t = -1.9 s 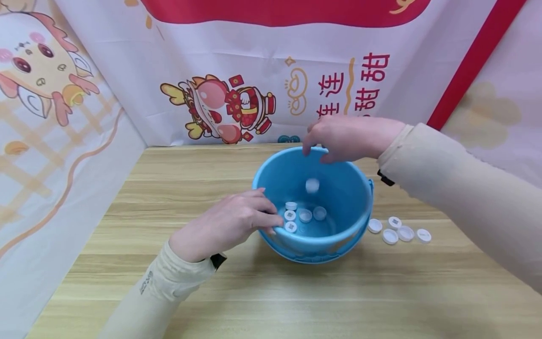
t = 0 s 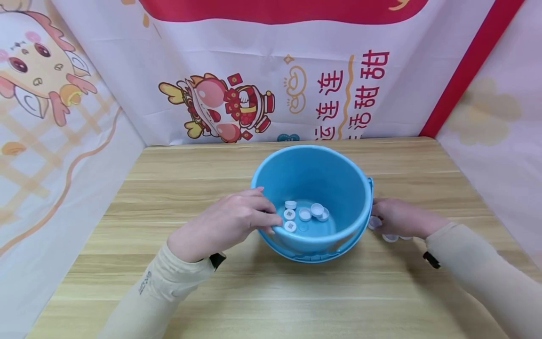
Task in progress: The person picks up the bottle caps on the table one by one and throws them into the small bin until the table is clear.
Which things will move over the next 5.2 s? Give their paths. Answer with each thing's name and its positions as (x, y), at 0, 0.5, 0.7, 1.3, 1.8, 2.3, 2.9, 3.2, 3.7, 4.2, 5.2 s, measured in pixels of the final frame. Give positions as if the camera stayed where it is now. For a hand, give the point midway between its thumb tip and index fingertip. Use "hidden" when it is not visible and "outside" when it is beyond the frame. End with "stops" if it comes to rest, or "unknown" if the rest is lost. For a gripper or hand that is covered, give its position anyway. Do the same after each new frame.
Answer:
white bottle cap: (374, 222) (386, 204) (392, 187) (372, 138) (324, 142) (315, 149) (308, 224) stops
right hand: (363, 227) (374, 210) (379, 194) (359, 150) (314, 157) (304, 161) (312, 159) (344, 152) (380, 193) (377, 234) (378, 237)

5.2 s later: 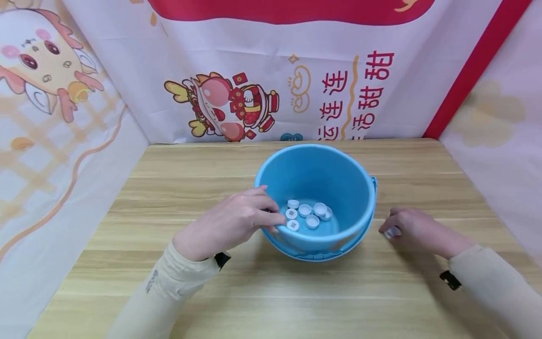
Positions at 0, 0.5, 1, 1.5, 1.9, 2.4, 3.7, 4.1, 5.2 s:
white bottle cap: (392, 233) (409, 202) (394, 153) (341, 140) (322, 148) (320, 210) stops
white bottle cap: (411, 228) (411, 228) (411, 228) (411, 228) (411, 228) (411, 228) (411, 228) (410, 221) (430, 176)
right hand: (381, 236) (396, 208) (381, 164) (329, 153) (311, 160) (311, 162) (402, 218) (397, 227) (415, 183)

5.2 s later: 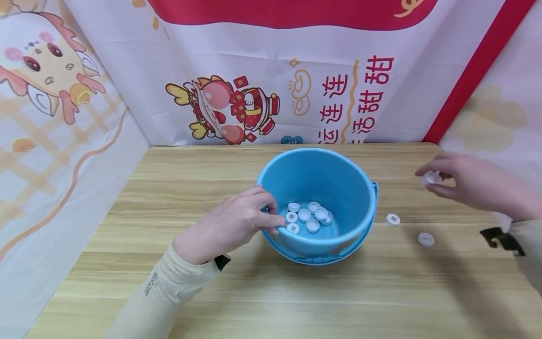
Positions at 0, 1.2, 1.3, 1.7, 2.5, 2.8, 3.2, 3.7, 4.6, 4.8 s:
white bottle cap: (430, 179) (321, 155) (318, 156) (315, 158) (321, 214) stops
right hand: (415, 186) (311, 166) (308, 167) (305, 169) (339, 156) (382, 171) (409, 220) (413, 241) stops

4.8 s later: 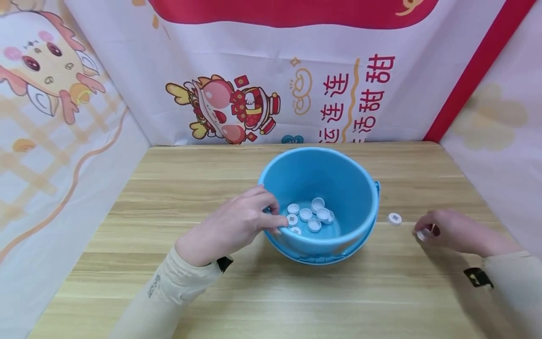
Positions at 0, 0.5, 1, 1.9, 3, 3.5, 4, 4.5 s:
white bottle cap: (423, 234) (413, 164) (351, 151) hidden (331, 215) stops
right hand: (414, 236) (402, 175) (342, 164) (317, 188) (387, 195) (384, 218) stops

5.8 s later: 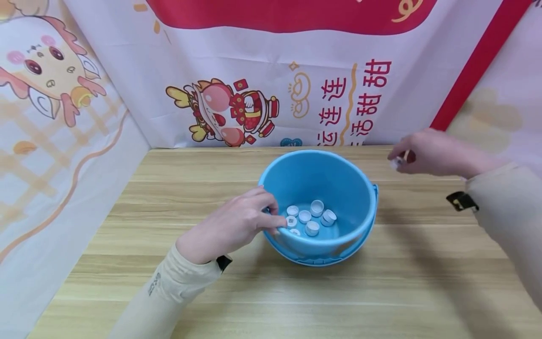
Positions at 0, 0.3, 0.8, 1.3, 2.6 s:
white bottle cap with printed code: (397, 163) (375, 142) (323, 154) (306, 175) (303, 227)
right hand: (386, 169) (364, 151) (315, 164) (295, 181) (325, 171)

